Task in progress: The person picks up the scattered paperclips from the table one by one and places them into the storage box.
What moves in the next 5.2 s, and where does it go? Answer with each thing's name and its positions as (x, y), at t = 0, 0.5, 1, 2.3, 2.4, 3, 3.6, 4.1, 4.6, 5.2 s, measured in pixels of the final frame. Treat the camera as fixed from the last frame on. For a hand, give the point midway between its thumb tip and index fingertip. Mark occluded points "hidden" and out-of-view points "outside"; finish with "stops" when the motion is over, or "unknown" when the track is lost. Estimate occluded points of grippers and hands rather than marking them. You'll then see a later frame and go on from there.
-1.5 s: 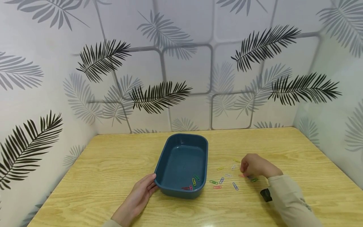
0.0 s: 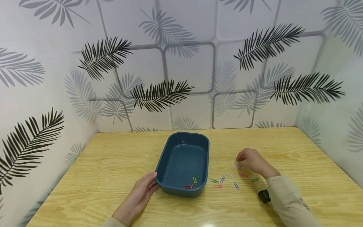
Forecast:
blue paperclip: (240, 165) (237, 167) (240, 166) (234, 153) (232, 151) (219, 146) hidden hidden hidden hidden
right hand: (234, 159) (232, 159) (233, 157) (228, 149) (227, 148) (214, 144) (200, 150) (195, 155) (193, 157) (193, 158)

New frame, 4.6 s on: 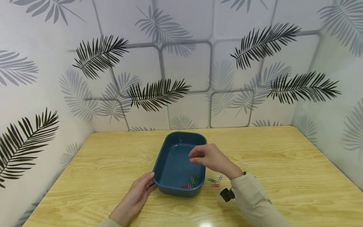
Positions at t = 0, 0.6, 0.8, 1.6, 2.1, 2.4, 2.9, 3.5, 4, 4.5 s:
right hand: (190, 156) (190, 158) (190, 158) (190, 160) (203, 149) (220, 145) (237, 149) (238, 158) stops

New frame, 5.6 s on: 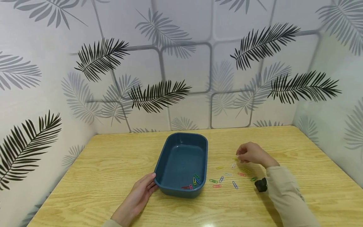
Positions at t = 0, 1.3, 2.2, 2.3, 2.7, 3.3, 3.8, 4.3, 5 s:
white paperclip: (238, 156) (228, 154) (218, 155) (217, 154) (215, 154) (208, 157) (203, 160) (198, 164) (198, 163)
right hand: (234, 154) (225, 152) (216, 152) (215, 152) (213, 151) (207, 153) (202, 155) (197, 158) (197, 158)

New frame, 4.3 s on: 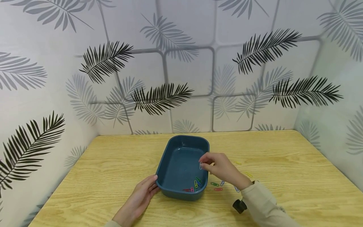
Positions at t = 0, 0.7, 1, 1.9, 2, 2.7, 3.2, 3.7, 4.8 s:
white paperclip: (201, 166) (200, 165) (197, 173) stops
right hand: (199, 160) (199, 160) (199, 160) (215, 147) (219, 145) (234, 153) (236, 157) stops

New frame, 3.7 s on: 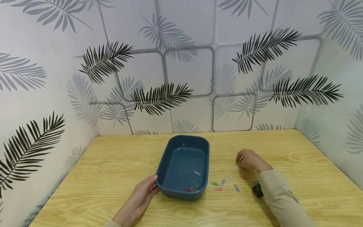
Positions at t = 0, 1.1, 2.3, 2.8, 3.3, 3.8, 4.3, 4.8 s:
yellow paperclip: (238, 163) (237, 161) (229, 155) (224, 154) (215, 157) (206, 164) (198, 168) (198, 168)
right hand: (235, 160) (234, 158) (225, 152) (221, 151) (213, 153) (205, 158) (197, 163) (197, 163)

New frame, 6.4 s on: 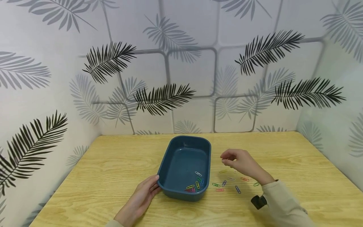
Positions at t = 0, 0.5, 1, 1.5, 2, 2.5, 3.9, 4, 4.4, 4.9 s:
yellow paperclip: (251, 175) (251, 175) (251, 175) (251, 173) (249, 172) (246, 170) (228, 166) (224, 166) (218, 167) (207, 172)
right hand: (219, 156) (237, 157) (246, 166) (246, 167) (244, 167) (242, 166) (224, 160) (222, 160) (215, 159) (207, 165)

